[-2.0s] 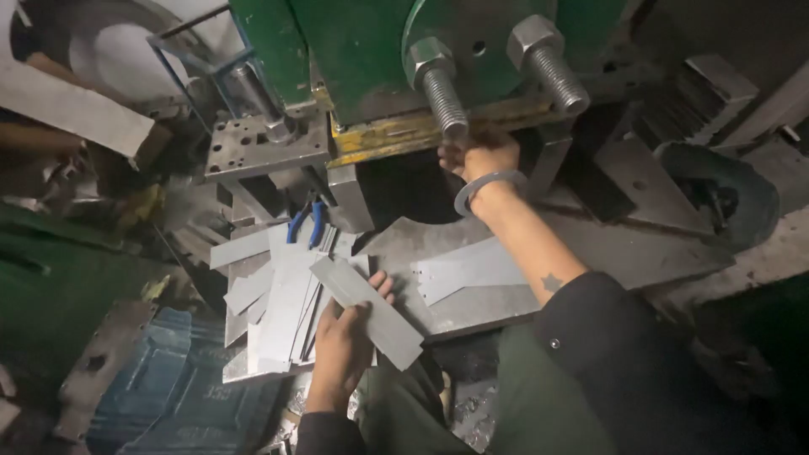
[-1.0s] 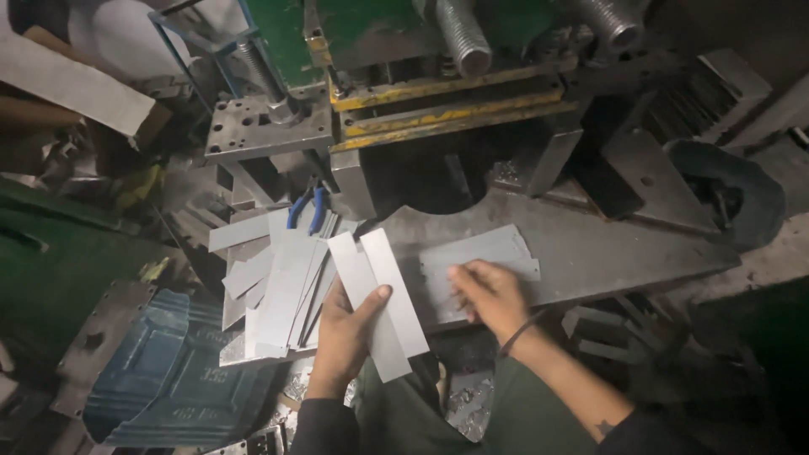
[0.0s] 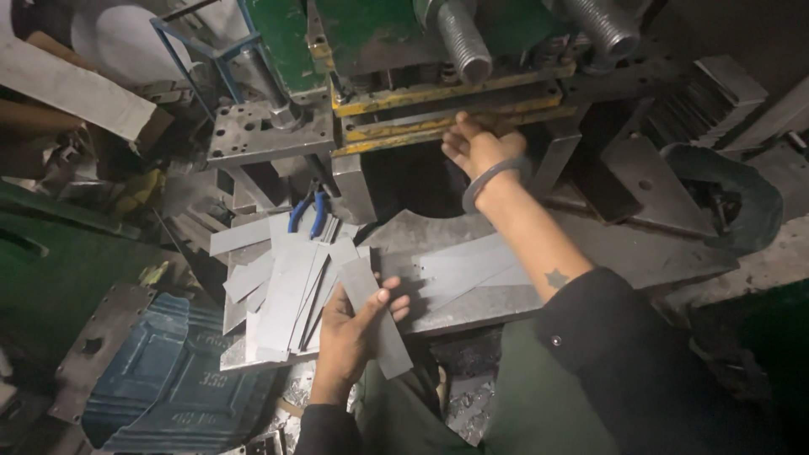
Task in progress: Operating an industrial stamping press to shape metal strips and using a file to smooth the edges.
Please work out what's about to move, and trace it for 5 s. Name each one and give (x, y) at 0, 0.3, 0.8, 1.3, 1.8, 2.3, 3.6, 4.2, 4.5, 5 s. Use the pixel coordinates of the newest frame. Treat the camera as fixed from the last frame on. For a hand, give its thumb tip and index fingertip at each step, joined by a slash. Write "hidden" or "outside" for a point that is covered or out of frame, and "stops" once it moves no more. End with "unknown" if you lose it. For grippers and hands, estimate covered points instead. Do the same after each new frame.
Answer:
bunch of flat metal strips: (372, 308) (373, 308) (370, 309) (365, 312) (367, 301) (388, 298) (383, 295) (375, 293) stops
flat grey metal strip: (449, 115) (456, 116) (468, 152) (481, 190) (472, 255) hidden hidden hidden hidden hidden
flat grey metal strip: hidden hidden hidden hidden (385, 286) (416, 288) (449, 117) (450, 131) (451, 138) (471, 260)
left hand: (382, 296)/(377, 278) (380, 293)/(376, 277) (378, 292)/(371, 271) (354, 281)/(362, 270) (367, 291)/(371, 269) (405, 283)/(392, 271) (379, 282)/(373, 261) (371, 274)/(366, 259) (374, 272)/(368, 260) (383, 274)/(368, 267)
right hand: (464, 120)/(468, 119) (467, 115)/(469, 122) (466, 125)/(475, 119) (493, 206)/(497, 206) (488, 276)/(482, 282) (419, 284)/(425, 279) (466, 117)/(476, 127) (474, 125)/(473, 127) (467, 143)/(475, 146) (476, 282)/(478, 291)

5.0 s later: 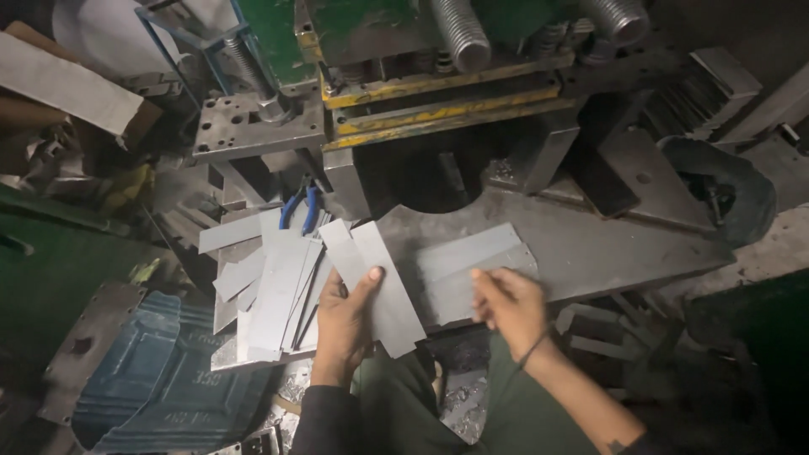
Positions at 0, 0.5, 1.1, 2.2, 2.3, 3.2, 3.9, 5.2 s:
flat grey metal strip: (388, 283) (444, 160) (442, 108) (446, 115) (446, 115) (477, 251) hidden hidden
flat grey metal strip: hidden hidden hidden hidden hidden (395, 284) (439, 107) (462, 154)
right hand: (474, 275)/(475, 283) (451, 169)/(465, 171) (451, 105)/(460, 120) (463, 108)/(462, 110) (461, 119)/(470, 124) (409, 277)/(407, 271) (456, 106)/(463, 105) (478, 153)/(479, 161)

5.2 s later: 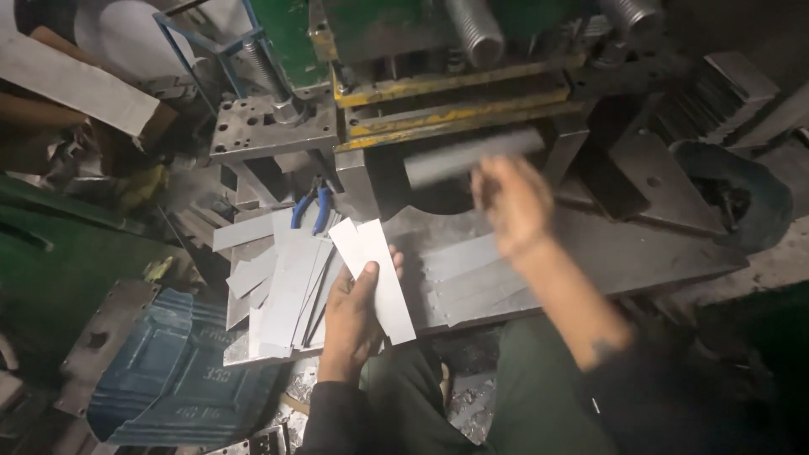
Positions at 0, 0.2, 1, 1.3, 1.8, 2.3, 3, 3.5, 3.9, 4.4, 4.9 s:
flat grey metal strip: (473, 157) (490, 266) hidden hidden hidden hidden hidden hidden hidden hidden hidden
flat grey metal strip: (386, 281) (391, 278) (459, 158) (456, 113) stops
right hand: (488, 156)/(489, 165) (497, 267)/(498, 272) (474, 159)/(481, 160) (465, 116)/(465, 119) (471, 94)/(469, 124) (473, 100)/(468, 123) (456, 125)/(460, 124) (460, 113)/(469, 119) (469, 113)/(472, 119) stops

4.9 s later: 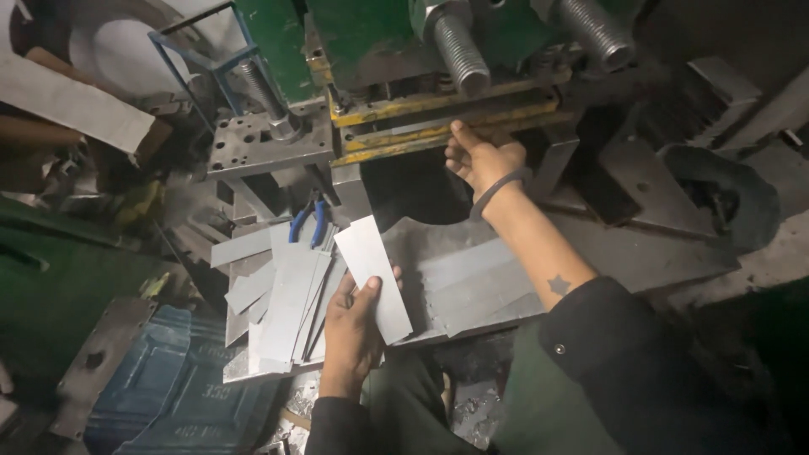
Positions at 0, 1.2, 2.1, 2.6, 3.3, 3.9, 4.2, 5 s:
flat grey metal strip: (447, 123) (447, 123) (451, 131) (478, 263) hidden hidden hidden hidden
flat grey metal strip: (380, 278) (380, 278) (380, 279) (397, 284) (442, 128) (446, 124) (446, 124) (460, 150)
right hand: (459, 126)/(463, 132) (458, 125)/(465, 131) (473, 139)/(468, 134) (479, 277)/(483, 289) (454, 131)/(451, 131) (458, 123)/(470, 134) (461, 118)/(464, 135) (463, 151)/(472, 160)

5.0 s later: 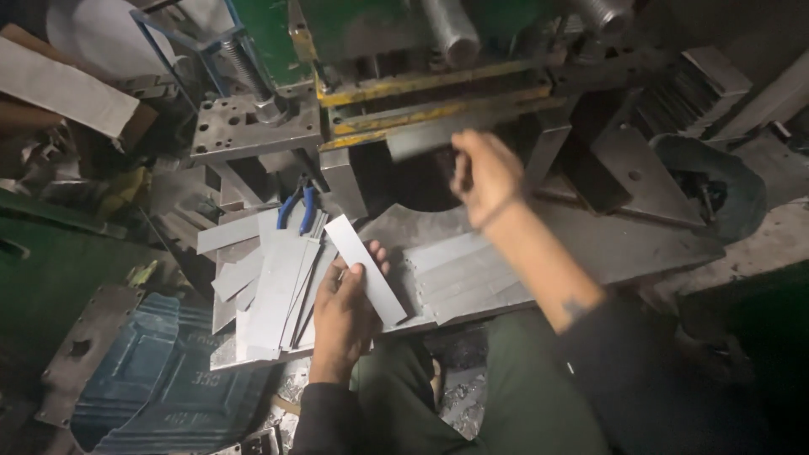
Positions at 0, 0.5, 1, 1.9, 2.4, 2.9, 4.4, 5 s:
flat grey metal strip: (453, 133) (468, 250) hidden hidden hidden hidden hidden hidden
flat grey metal strip: (365, 270) (381, 270) (443, 149) (440, 105) (455, 148) (471, 194) hidden hidden
stack of punched metal strips: (468, 273) (468, 273) (468, 273) (468, 273) (468, 273) (468, 273) (459, 253) (464, 260)
left hand: (361, 266)/(360, 254) (378, 267)/(370, 254) (357, 258)/(362, 248) (358, 264)/(360, 252) (357, 263)/(360, 249) (357, 264)/(360, 251) (441, 282)/(430, 235) (428, 278)/(431, 248)
right hand: (456, 134)/(465, 143) (457, 265)/(458, 277) (450, 148)/(453, 153) (446, 107)/(452, 120) (447, 107)/(458, 113) (470, 204)/(472, 213) (468, 279)/(465, 234) (483, 280)/(468, 237)

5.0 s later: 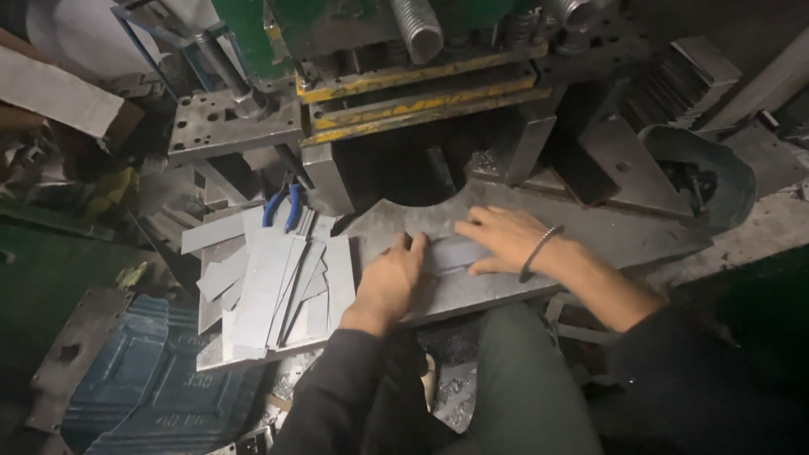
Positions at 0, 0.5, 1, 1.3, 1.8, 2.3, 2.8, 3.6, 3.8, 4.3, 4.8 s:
stack of punched metal strips: (453, 253) (455, 259) (456, 262) (464, 270) (469, 280) (472, 280) (472, 275) (468, 267) stops
left hand: (418, 273)/(421, 242) (416, 276)/(418, 250) (421, 279)/(423, 255) (415, 287)/(429, 259) (447, 308)/(435, 253) (443, 310)/(426, 255) (450, 293)/(437, 255) (434, 289)/(434, 272) (441, 288)/(437, 272) (450, 284)/(425, 240) (447, 283)/(434, 269)
right hand: (474, 273)/(459, 231) (480, 273)/(469, 231) (481, 280)/(471, 237) (483, 279)/(475, 246) (493, 294)/(480, 251) (498, 296)/(478, 255) (488, 285)/(478, 241) (493, 272)/(486, 253) (499, 275)/(490, 243) (500, 275)/(519, 216) (495, 268)/(489, 243)

